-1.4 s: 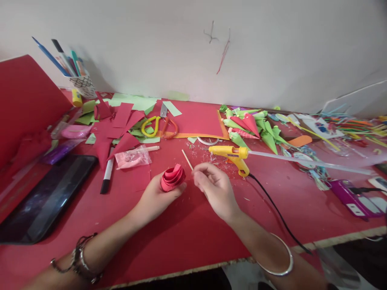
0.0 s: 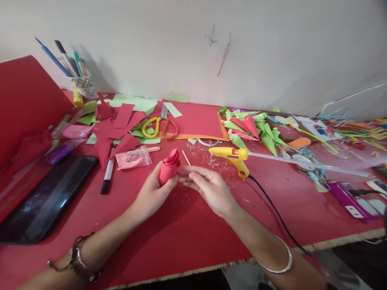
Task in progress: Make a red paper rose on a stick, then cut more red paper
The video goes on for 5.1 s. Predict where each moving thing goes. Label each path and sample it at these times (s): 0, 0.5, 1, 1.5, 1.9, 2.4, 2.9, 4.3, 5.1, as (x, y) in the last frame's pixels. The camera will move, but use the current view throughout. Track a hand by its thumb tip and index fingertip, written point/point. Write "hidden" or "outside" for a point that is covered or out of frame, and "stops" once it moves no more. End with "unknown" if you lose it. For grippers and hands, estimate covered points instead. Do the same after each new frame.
red paper rose cone: (169, 168) (169, 167) (170, 168) (170, 169) (170, 168) (170, 168) (173, 177) (176, 180) (175, 182)
large pink clay ball: hidden hidden hidden hidden (196, 180) (195, 172) hidden hidden (194, 168)
left hand: (177, 175)/(178, 164) (178, 175)/(179, 167) (179, 175)/(179, 166) (179, 175)/(180, 167) (178, 176)/(179, 169) (179, 176)/(179, 169) (184, 183)/(182, 178) (186, 189)/(185, 181) (187, 190)/(182, 188)
right hand: (191, 173)/(184, 169) (189, 175)/(183, 171) (191, 171)/(184, 172) (188, 175)/(182, 170) (191, 172)/(190, 182) (192, 171)/(189, 173) (194, 172)/(189, 176) (197, 170)/(198, 170) (196, 168)/(194, 165)

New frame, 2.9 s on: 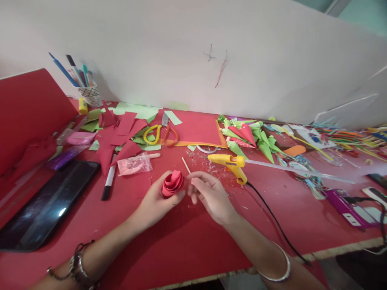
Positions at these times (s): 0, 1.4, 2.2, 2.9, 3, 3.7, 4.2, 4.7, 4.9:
red paper rose cone: (173, 184) (176, 186) (174, 188) (181, 190) (180, 190) (180, 190) (180, 190) (181, 183) (185, 188)
large pink clay ball: hidden hidden (194, 175) (196, 176) (196, 176) (193, 177) (194, 178) (186, 164) (198, 171)
left hand: (184, 190)/(182, 184) (186, 196)/(185, 187) (187, 196)/(182, 194) (186, 201)/(179, 205) (186, 201)/(179, 205) (184, 202)/(178, 205) (186, 201)/(183, 202) (189, 197)/(188, 188) (193, 205)/(189, 195)
right hand: (193, 178)/(189, 182) (196, 176)/(197, 176) (196, 175)/(194, 172) (198, 177)/(192, 169) (197, 177)/(191, 169) (195, 179)/(189, 173) (195, 180)/(191, 167) (192, 189)/(193, 160) (199, 183)/(195, 160)

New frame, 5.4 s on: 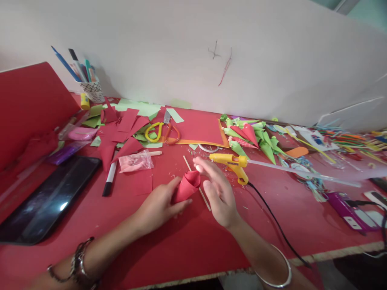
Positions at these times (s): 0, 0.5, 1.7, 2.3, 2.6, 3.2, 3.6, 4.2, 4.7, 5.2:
red paper rose cone: (187, 186) (189, 186) (172, 165) (172, 165) (172, 165) (172, 165) (172, 165) (172, 165) (172, 169) (168, 172)
plastic bag of pink clay: (135, 162) (135, 162) (146, 162) (158, 184) (170, 191) (176, 202) (167, 191) (140, 160) stops
large pink clay ball: (199, 168) (200, 169) (177, 156) (177, 156) (177, 156) (177, 156) (177, 156) (177, 156) (180, 156) (176, 158)
left hand: (191, 200)/(188, 191) (189, 198)/(188, 186) (150, 169)/(147, 156) (162, 182)/(162, 173) (173, 190)/(176, 176) (172, 193)/(187, 178) (169, 189)/(175, 168) (171, 182)/(169, 164) (171, 180)/(171, 162) (167, 183)/(166, 168)
right hand: (205, 181)/(198, 161) (206, 176)/(197, 164) (194, 184)/(187, 181) (190, 189)/(178, 184) (184, 197)/(171, 193) (177, 205)/(171, 207) (189, 187)/(186, 193) (188, 187)/(186, 201) (185, 189)/(177, 193) (189, 184)/(184, 178)

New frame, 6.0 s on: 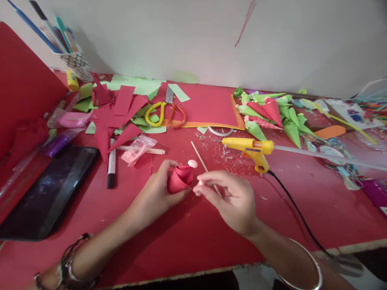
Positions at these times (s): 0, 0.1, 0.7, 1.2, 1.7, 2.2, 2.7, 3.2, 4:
red paper rose cone: (180, 179) (181, 178) (184, 179) (183, 179) (179, 172) (180, 157) stops
plastic bag of pink clay: (138, 150) (138, 150) (138, 150) (138, 150) (138, 150) (143, 148) (177, 179) (181, 186) (186, 198)
large pink clay ball: (192, 164) (195, 163) (199, 165) (198, 164) (193, 156) (188, 145) stops
small pink clay ball: (200, 183) (199, 185) (194, 184) (192, 184) (188, 174) (184, 155) stops
left hand: (189, 187)/(182, 173) (189, 187)/(182, 173) (189, 189)/(186, 170) (188, 187)/(185, 170) (184, 182)/(182, 165) (148, 154)/(139, 139) (177, 180)/(172, 168) (181, 186)/(178, 174) (188, 199)/(184, 190)
right hand: (200, 187)/(198, 180) (198, 190)/(196, 183) (194, 189)/(192, 186) (196, 189)/(191, 183) (198, 188)/(195, 177) (201, 185)/(198, 186) (199, 186)/(192, 180) (194, 189)/(184, 186) (186, 201)/(183, 204)

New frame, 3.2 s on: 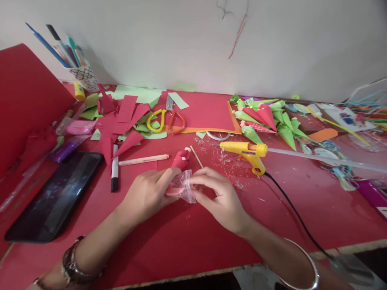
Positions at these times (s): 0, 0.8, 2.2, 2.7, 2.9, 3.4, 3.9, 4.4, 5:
red paper rose cone: (180, 162) (180, 162) (178, 164) (179, 162) (176, 156) (174, 157) (182, 165) (190, 172) (191, 175)
plastic bag of pink clay: (181, 187) (186, 198) (142, 152) stops
large pink clay ball: (187, 149) (187, 149) (187, 149) (189, 148) (182, 140) (173, 136) (184, 146) (197, 154) (202, 157)
small pink clay ball: (183, 159) (183, 159) (184, 159) (181, 154) (172, 150) (166, 152) (174, 162) (186, 170) (190, 174)
left hand: (181, 188)/(178, 176) (189, 200)/(184, 192) (180, 172)/(175, 156) (179, 169)/(174, 167) (177, 166)/(172, 162) (184, 173)/(178, 165) (187, 183)/(181, 169) (188, 188)/(186, 169) (189, 190)/(188, 174)
right hand: (193, 190)/(184, 188) (186, 201)/(183, 205) (199, 181)/(187, 187) (198, 179)/(190, 187) (198, 178)/(188, 180) (197, 182)/(191, 178) (197, 182)/(195, 176) (205, 181)/(202, 177) (204, 183)/(200, 179)

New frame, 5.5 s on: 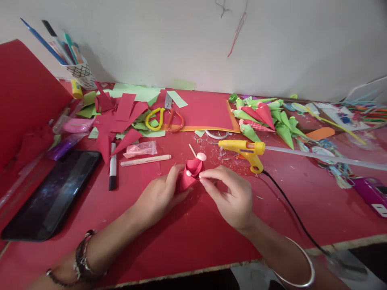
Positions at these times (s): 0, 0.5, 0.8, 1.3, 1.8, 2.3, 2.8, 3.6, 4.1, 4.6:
red paper rose cone: (190, 174) (190, 173) (189, 172) (191, 175) (189, 171) (189, 173) (187, 160) stops
plastic bag of pink clay: (140, 150) (140, 150) (140, 150) (140, 150) (140, 150) (140, 150) (140, 150) (155, 160) (183, 190) (185, 191)
large pink clay ball: (201, 156) (201, 155) (200, 154) (202, 154) (204, 158) (204, 162) (189, 148) stops
small pink clay ball: (188, 172) (189, 172) (187, 171) (188, 171) (188, 174) (187, 176) (193, 159) stops
left hand: (188, 189)/(186, 171) (188, 188)/(185, 171) (186, 188)/(185, 169) (191, 193)/(190, 174) (180, 182)/(180, 166) (177, 183)/(179, 166) (173, 174)/(168, 159) (160, 161)/(165, 149) (177, 183)/(195, 169) (187, 201)/(191, 167)
right hand: (204, 180)/(199, 178) (203, 181)/(199, 177) (205, 181)/(198, 175) (206, 182)/(199, 179) (204, 181)/(199, 178) (199, 184)/(198, 183) (205, 182)/(199, 177) (200, 185)/(191, 181) (192, 191)/(182, 187) (189, 192)/(177, 185)

